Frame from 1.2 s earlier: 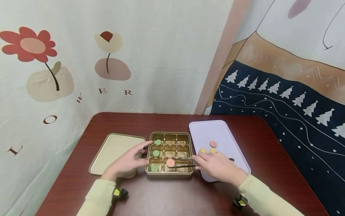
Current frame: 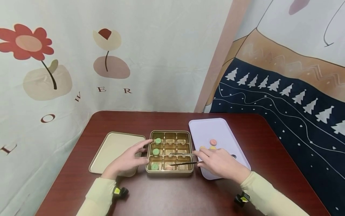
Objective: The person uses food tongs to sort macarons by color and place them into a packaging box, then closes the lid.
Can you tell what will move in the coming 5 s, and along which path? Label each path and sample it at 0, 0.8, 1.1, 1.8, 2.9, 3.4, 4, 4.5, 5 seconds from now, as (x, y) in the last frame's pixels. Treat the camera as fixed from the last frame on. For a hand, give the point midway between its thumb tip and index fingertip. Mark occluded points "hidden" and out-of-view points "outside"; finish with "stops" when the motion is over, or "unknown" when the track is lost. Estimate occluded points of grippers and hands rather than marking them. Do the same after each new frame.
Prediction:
metal food tongs: (189, 159) (202, 148) (207, 147) (218, 144) (227, 146) (227, 147) (227, 147) (226, 147) (224, 143)
right hand: (191, 158) (203, 151) (208, 149) (217, 147) (227, 150) (228, 151) (227, 151) (226, 150) (224, 147)

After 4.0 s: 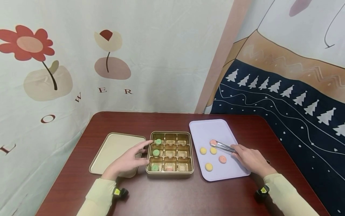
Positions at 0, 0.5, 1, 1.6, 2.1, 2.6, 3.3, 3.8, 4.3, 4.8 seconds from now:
metal food tongs: (227, 148) (227, 148) (225, 144) (222, 141) (210, 143) (194, 146) (188, 148) (189, 148) (189, 148) (199, 144)
pink macaron: (213, 143) (213, 143) (210, 138) (206, 136) (194, 139) (177, 145) (172, 147) (171, 155) stops
right hand: (227, 152) (227, 152) (225, 148) (221, 145) (210, 147) (194, 149) (188, 150) (189, 149) (189, 149) (199, 147)

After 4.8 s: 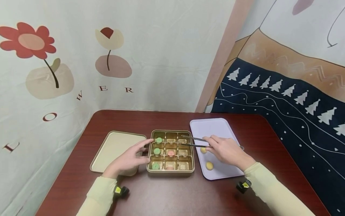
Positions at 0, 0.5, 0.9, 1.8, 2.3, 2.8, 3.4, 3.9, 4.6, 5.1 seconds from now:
metal food tongs: (200, 143) (209, 145) (217, 149) (234, 161) (239, 165) (239, 165) (239, 164) (237, 164) (238, 159) (237, 153)
pink macaron: (223, 158) (223, 158) (223, 158) (223, 158) (223, 158) (224, 158) (223, 157) (222, 157) (222, 152) (221, 146)
right hand: (200, 145) (209, 148) (217, 153) (234, 165) (239, 169) (239, 169) (238, 169) (237, 168) (237, 163) (236, 157)

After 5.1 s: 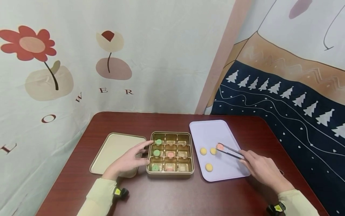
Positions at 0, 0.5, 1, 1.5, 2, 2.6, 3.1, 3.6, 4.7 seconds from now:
metal food tongs: (236, 154) (231, 150) (218, 144) (198, 140) (190, 137) (188, 138) (188, 138) (194, 139) (221, 146)
pink macaron: (220, 147) (215, 143) (202, 139) (182, 137) (174, 135) (171, 143) stops
right hand: (235, 158) (231, 154) (217, 149) (197, 143) (189, 139) (187, 140) (187, 140) (194, 141) (221, 150)

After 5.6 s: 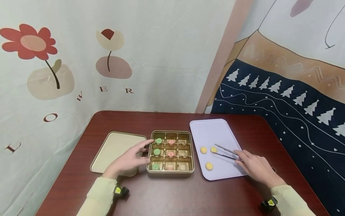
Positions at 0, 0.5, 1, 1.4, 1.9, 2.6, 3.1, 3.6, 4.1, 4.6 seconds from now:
metal food tongs: (231, 155) (229, 155) (229, 155) (228, 155) (227, 154) (222, 149) (213, 155) (205, 163) stops
yellow macaron: (214, 149) (214, 149) (213, 149) (212, 149) (212, 147) (206, 142) (196, 150) (188, 160) (184, 166) (184, 166)
right hand: (230, 159) (229, 159) (228, 160) (228, 160) (227, 158) (222, 153) (213, 158) (205, 166) stops

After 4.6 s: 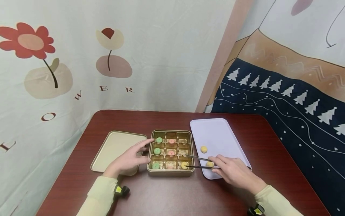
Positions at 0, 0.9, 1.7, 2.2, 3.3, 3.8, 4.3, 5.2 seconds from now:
metal food tongs: (204, 163) (215, 156) (219, 153) (219, 154) (219, 154) (218, 149) (216, 147) (203, 150)
yellow macaron: (204, 149) (204, 149) (204, 149) (204, 149) (203, 148) (203, 144) (200, 141) (186, 145)
right hand: (206, 166) (214, 159) (218, 155) (218, 157) (219, 158) (218, 154) (216, 151) (203, 153)

